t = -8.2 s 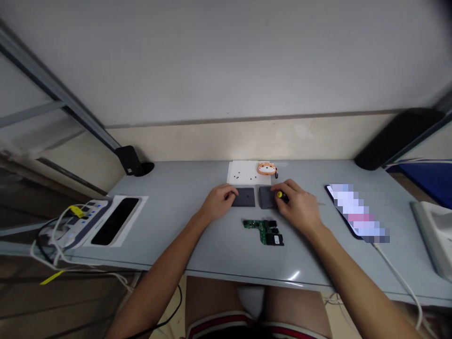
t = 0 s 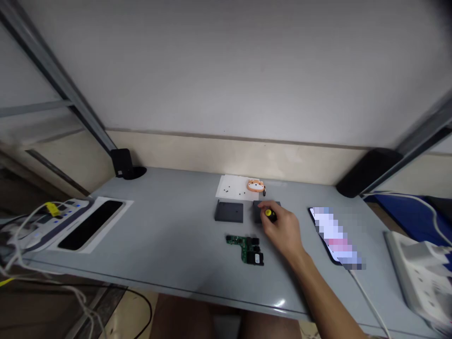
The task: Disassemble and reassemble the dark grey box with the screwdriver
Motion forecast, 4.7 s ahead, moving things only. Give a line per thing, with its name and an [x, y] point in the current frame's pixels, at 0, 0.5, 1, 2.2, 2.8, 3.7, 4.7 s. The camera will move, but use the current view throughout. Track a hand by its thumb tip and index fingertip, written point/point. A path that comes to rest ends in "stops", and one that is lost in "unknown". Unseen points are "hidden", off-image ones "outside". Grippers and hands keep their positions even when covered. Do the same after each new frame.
black and yellow screwdriver: [270, 215] [271, 214] [277, 211] [269, 219] [265, 257] [248, 220] [278, 195]
green circuit board: [247, 249] [247, 249] [247, 249] [247, 249] [245, 246] [236, 211] [241, 216]
right hand: [265, 213]/[257, 208] [267, 213]/[258, 208] [274, 210]/[267, 207] [265, 216]/[254, 213] [250, 254]/[248, 245] [235, 223]/[236, 214] [286, 182]/[273, 192]

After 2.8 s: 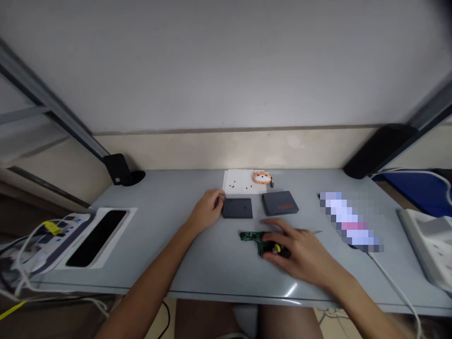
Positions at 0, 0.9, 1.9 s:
black and yellow screwdriver: [281, 250] [258, 213] [289, 186]
green circuit board: [260, 241] [245, 206] [251, 212]
flat dark grey box base: [237, 208] [240, 211] [246, 213]
left hand: [220, 198]/[226, 197] [226, 204]/[232, 204] [249, 220]/[258, 205]
right hand: [265, 248]/[262, 239] [246, 218]/[245, 209] [298, 171]/[282, 183]

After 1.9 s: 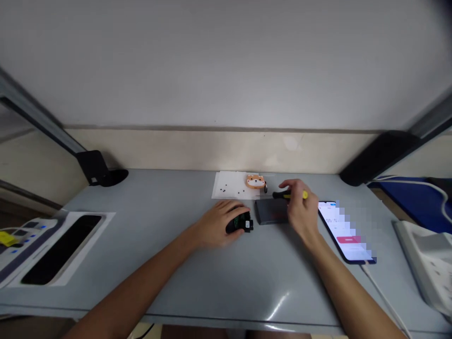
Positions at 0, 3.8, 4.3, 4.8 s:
black and yellow screwdriver: [284, 195] [282, 215] [269, 203] [263, 201]
right hand: [294, 180]/[276, 191] [277, 203]/[268, 213] [257, 198]/[256, 199] [254, 200]/[253, 199]

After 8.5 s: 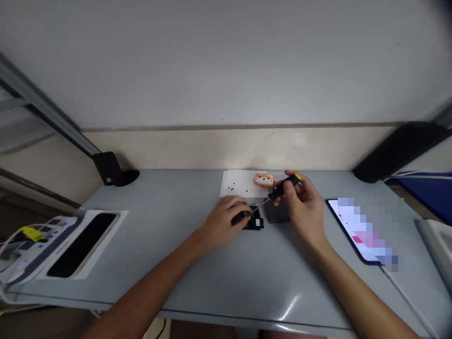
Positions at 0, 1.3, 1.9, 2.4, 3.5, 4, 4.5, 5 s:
black and yellow screwdriver: [280, 190] [281, 190] [277, 193] [275, 193] [269, 199] stops
left hand: [248, 215]/[251, 213] [248, 209]/[250, 214] [252, 227]/[256, 205] [251, 227]/[256, 207] [251, 226]/[257, 211] [250, 226]/[254, 219] stops
right hand: [283, 179]/[284, 174] [282, 184]/[287, 177] [270, 191]/[273, 180] [269, 192]/[271, 182] [263, 201]/[261, 190] stops

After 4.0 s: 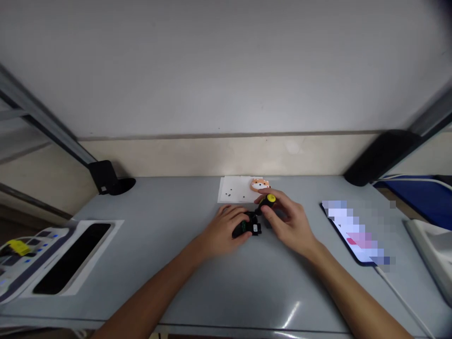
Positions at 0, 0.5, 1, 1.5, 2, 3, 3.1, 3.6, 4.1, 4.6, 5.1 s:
black and yellow screwdriver: [265, 204] [266, 203] [266, 202] [266, 202] [266, 203] [268, 200] [268, 200] [274, 198] stops
left hand: [248, 231]/[251, 224] [247, 231]/[250, 225] [247, 230]/[251, 224] [247, 231]/[250, 224] [247, 230]/[250, 224] [246, 230]/[248, 225] [246, 230]/[248, 225] [246, 227]/[250, 219] [246, 221]/[248, 224] stops
right hand: [261, 206]/[255, 194] [261, 205]/[255, 196] [260, 206]/[255, 195] [260, 206]/[255, 196] [260, 205]/[257, 197] [261, 201]/[259, 191] [261, 201]/[259, 192] [266, 197]/[265, 188] [272, 192]/[271, 185] [274, 191]/[273, 185] [270, 195]/[271, 186]

